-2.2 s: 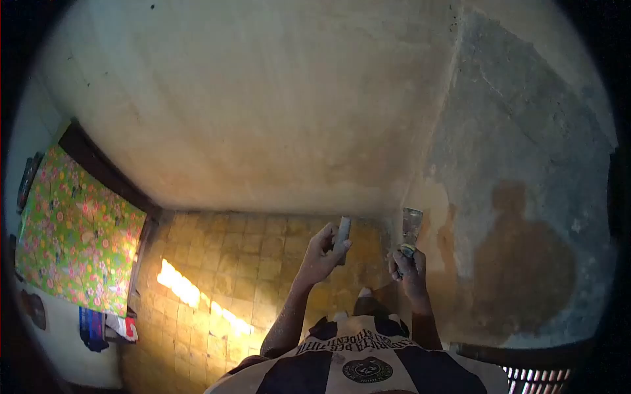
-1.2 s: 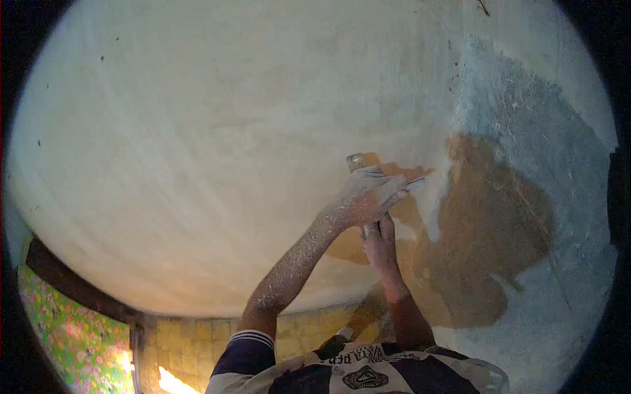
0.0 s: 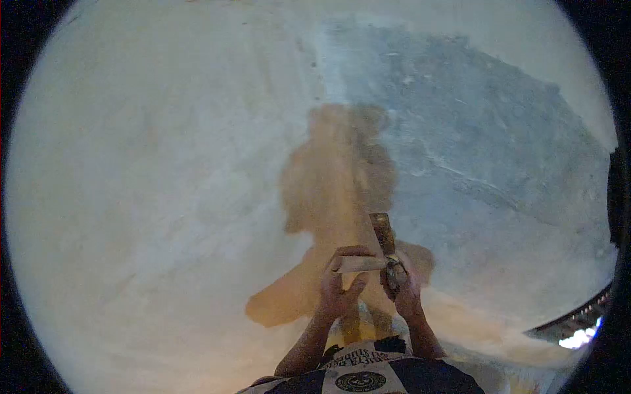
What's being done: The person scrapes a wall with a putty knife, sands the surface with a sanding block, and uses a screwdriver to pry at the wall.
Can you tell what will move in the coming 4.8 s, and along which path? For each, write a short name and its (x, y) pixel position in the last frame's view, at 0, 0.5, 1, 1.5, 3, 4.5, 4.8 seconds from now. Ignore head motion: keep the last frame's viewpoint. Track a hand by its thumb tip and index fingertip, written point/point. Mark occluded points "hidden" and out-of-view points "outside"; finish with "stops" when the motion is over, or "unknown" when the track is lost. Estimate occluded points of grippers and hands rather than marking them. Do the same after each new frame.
metal putty knife with yellow-green handle: (388, 252) (442, 258) (476, 262) (500, 267) (497, 245) (539, 130) (539, 130)
folded sandpaper block: (359, 264) (372, 261) (395, 242) (432, 168) (426, 164) (382, 74) (387, 80)
left hand: (369, 270)/(365, 256) (384, 274)/(380, 258) (407, 230)/(401, 228) (449, 184)/(429, 161) (449, 218)/(425, 168) (429, 122)/(388, 85) (435, 127)/(400, 84)
right hand: (400, 263)/(387, 254) (450, 271)/(444, 252) (486, 274)/(473, 260) (506, 280)/(496, 269) (490, 260)/(501, 250) (540, 153)/(557, 132) (540, 153)/(556, 132)

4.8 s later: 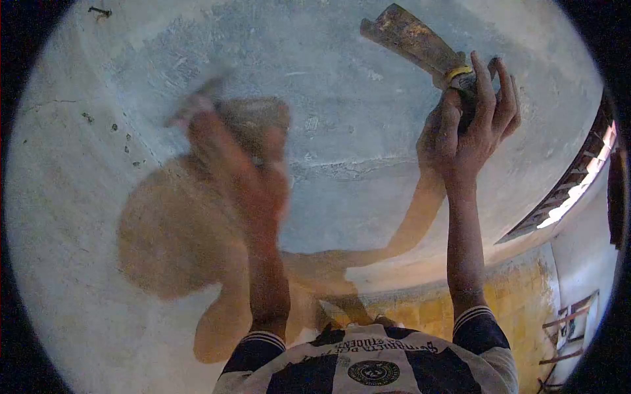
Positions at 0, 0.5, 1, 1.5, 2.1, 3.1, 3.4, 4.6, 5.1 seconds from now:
metal putty knife with yellow-green handle: (446, 63) (459, 57) (487, 59) (522, 81) (491, 66) (492, 67) (491, 69) (489, 69) (501, 64)
folded sandpaper block: (197, 98) (194, 109) (165, 40) (348, 67) (222, 131) (225, 166) (250, 151) (292, 121) (390, 118)
left hand: (288, 125)/(219, 91) (285, 139)/(222, 116) (254, 75)/(186, 54) (395, 149)/(356, 77) (296, 146)/(237, 125) (285, 199)/(230, 177) (292, 185)/(260, 156) (355, 172)/(298, 136) (427, 165)/(395, 122)
right hand: (456, 92)/(475, 58) (468, 88)/(490, 56) (485, 90)/(510, 65) (500, 101)/(527, 90) (491, 99)/(514, 74) (491, 100)/(515, 77) (490, 99)/(511, 77) (492, 101)/(509, 81) (506, 100)/(516, 79)

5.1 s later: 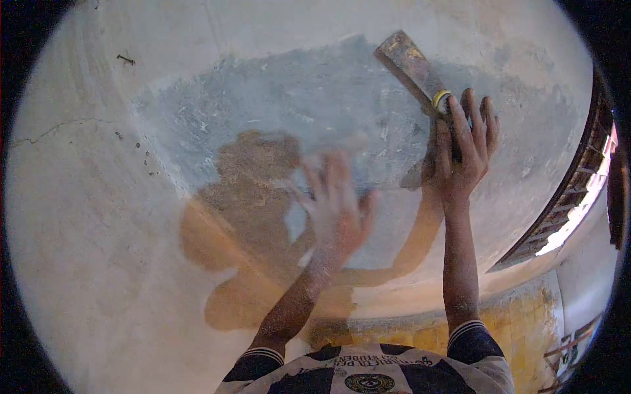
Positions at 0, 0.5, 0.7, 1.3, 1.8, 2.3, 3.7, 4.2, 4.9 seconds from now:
metal putty knife with yellow-green handle: (434, 89) (454, 88) (452, 89) (479, 94) (465, 92) stops
folded sandpaper block: (333, 151) (384, 163) (317, 113) (413, 196) (382, 173) (297, 85) (254, 191) (220, 199) (239, 216)
left hand: (370, 190)/(336, 154) (400, 203)/(379, 167) (376, 152)/(335, 112) (427, 234)/(426, 200) (399, 219)/(388, 180) (343, 137)/(310, 91) (305, 218)/(263, 201) (266, 217)/(228, 201) (283, 235)/(245, 216)
right hand: (443, 123)/(449, 101) (456, 125)/(465, 99) (458, 126)/(465, 99) (478, 130)/(488, 105) (463, 126)/(476, 103) (468, 127)/(477, 103) (466, 125)/(479, 103) (460, 124)/(477, 104) (464, 127)/(480, 106)

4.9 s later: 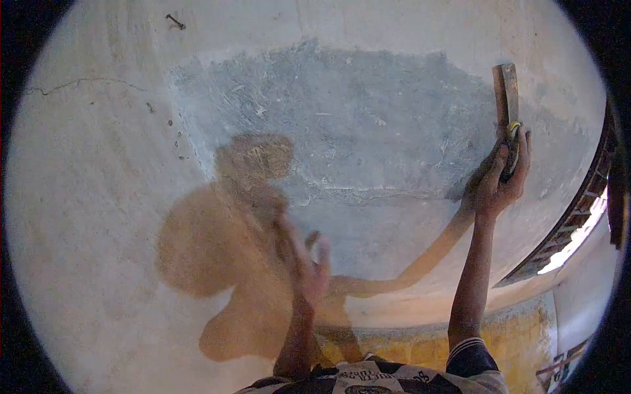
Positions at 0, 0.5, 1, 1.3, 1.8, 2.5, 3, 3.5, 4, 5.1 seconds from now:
folded sandpaper block: (279, 215) (332, 209) (339, 186) (364, 181) (402, 169) (428, 195) (411, 167) (419, 155) (303, 137) (204, 108)
left hand: (325, 238)/(284, 216) (376, 249)/(338, 212) (374, 224)/(343, 186) (391, 227)/(369, 187) (419, 217)/(410, 174) (448, 237)/(434, 195) (449, 220)/(424, 165) (443, 218)/(434, 161) (357, 181)/(312, 137) (270, 127)/(217, 114)
right hand: (508, 148)/(522, 132) (507, 149)/(522, 132) (508, 150)/(522, 132) (506, 152)/(522, 132) (507, 155)/(521, 130) (510, 162)/(523, 133) (508, 162)/(520, 135) stops

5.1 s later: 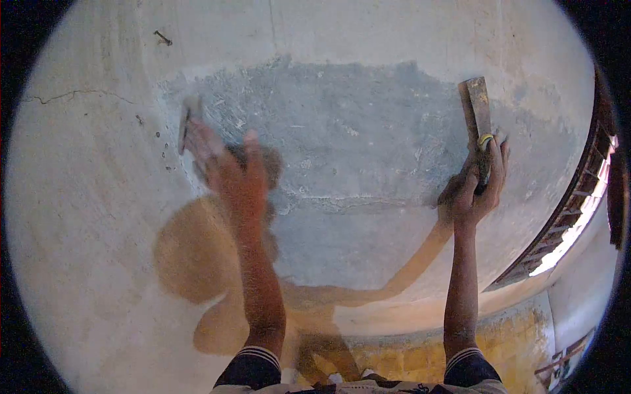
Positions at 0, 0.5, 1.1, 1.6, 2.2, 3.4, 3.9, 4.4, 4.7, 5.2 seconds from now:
folded sandpaper block: (189, 122) (289, 90) (403, 170) (304, 99) (301, 88) (253, 176) (231, 194) (253, 208) (227, 175) (276, 173)
left hand: (250, 140)/(201, 127) (339, 144)/(302, 107) (400, 210)/(396, 169) (355, 147)/(306, 103) (365, 141)/(322, 92) (311, 213)/(258, 183) (283, 220)/(241, 197) (298, 231)/(256, 202) (283, 207)/(236, 180) (338, 215)/(294, 183)

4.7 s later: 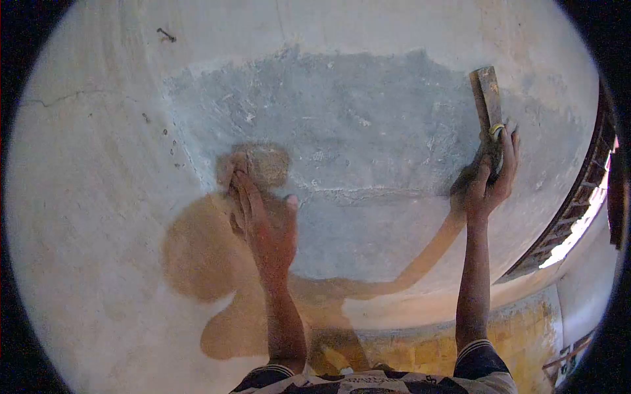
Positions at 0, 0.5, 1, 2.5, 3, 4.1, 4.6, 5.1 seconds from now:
metal putty knife with yellow-green handle: (494, 121) (495, 121) hidden (507, 132) (537, 166) (518, 258) (528, 263) (556, 306)
folded sandpaper block: (238, 169) (288, 166) (338, 161) (442, 181) (462, 143) (467, 300) (486, 287) (517, 293)
left hand: (296, 200)/(247, 175) (352, 207)/(306, 176) (387, 223)/(363, 173) (462, 225)/(448, 178) (485, 198)/(470, 155) (473, 298)/(467, 296) (489, 285)/(483, 284) (521, 291)/(519, 291)

